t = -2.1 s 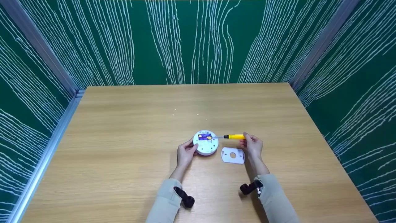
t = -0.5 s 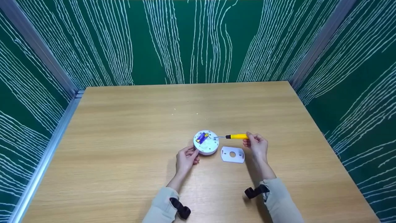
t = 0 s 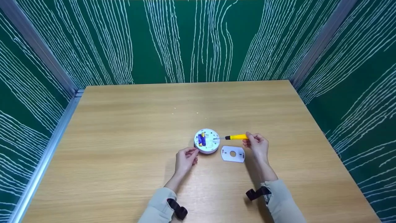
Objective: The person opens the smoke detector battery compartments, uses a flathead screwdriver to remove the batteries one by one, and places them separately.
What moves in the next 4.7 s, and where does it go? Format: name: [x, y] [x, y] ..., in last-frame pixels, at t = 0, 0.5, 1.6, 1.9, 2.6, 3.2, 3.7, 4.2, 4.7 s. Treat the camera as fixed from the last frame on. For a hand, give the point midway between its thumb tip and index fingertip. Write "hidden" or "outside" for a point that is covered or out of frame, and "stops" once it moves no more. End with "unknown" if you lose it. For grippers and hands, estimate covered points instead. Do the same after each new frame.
purple and yellow battery: [200, 140] [200, 142] [200, 142] [200, 142] [202, 144] [204, 144] stops
left hand: [206, 148] [202, 141] [205, 127] [207, 128] [204, 133] [203, 137] [204, 138] stops
right hand: [256, 134] [253, 136] [250, 137] [251, 138] [252, 137] [252, 136] [251, 134] [247, 130] [242, 129]

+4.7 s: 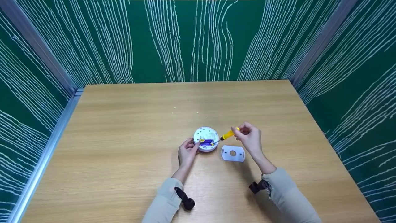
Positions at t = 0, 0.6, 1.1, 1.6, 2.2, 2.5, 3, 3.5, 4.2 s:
yellow-handled flathead screwdriver: [226, 136] [224, 135] [223, 135] [223, 136] [225, 136] [227, 136] [229, 137] [231, 138] [233, 141]
right hand: [242, 129] [238, 128] [237, 128] [236, 128] [240, 129] [243, 128] [248, 129] [252, 131] [255, 136]

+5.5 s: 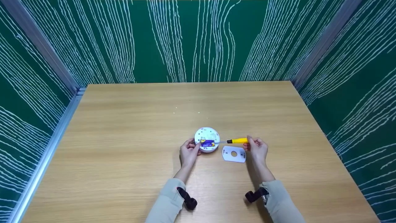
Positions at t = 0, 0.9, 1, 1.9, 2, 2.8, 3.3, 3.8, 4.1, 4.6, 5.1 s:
yellow-handled flathead screwdriver: [235, 141] [237, 140] [239, 140] [258, 135] [259, 134] [258, 137] [257, 140] stops
right hand: [256, 137] [259, 138] [261, 137] [279, 136] [280, 136] [276, 142] [274, 147] [274, 147] [274, 146] [272, 143] [260, 143]

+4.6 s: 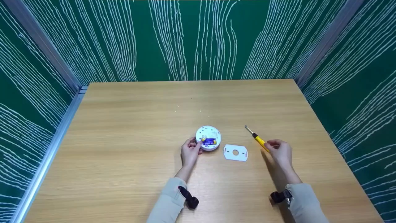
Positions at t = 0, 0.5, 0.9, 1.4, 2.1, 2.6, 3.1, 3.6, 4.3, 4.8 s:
purple and yellow battery: [210, 143] [210, 143] [210, 143] [210, 143] [210, 143] [211, 143] [211, 143] [211, 143] [212, 143] [219, 139]
right hand: [274, 142] [261, 141] [249, 142] [237, 140] [226, 139] [223, 140] [222, 141] [221, 141] [223, 140] [230, 137]

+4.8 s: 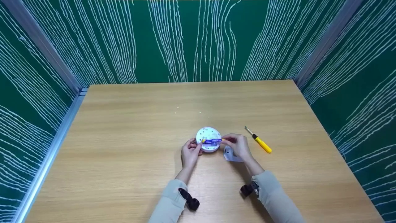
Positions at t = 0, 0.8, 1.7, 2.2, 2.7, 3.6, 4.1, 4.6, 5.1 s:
purple and yellow battery: [218, 141] [230, 130] [237, 129] stops
right hand: [230, 139] [241, 128] [247, 128] [247, 131] [248, 133] [244, 135] [236, 137] [226, 136] [218, 136]

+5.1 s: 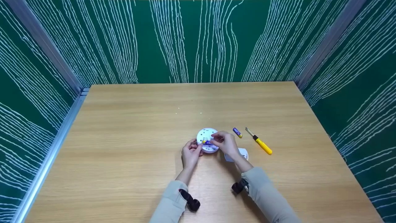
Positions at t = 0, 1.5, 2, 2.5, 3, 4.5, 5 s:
purple and yellow battery: [209, 142] [209, 142] [210, 142] [213, 138] [221, 138] [236, 138] [236, 138]
right hand: [219, 137] [216, 141] [216, 140] [221, 138] [229, 137] [245, 138] [244, 137]

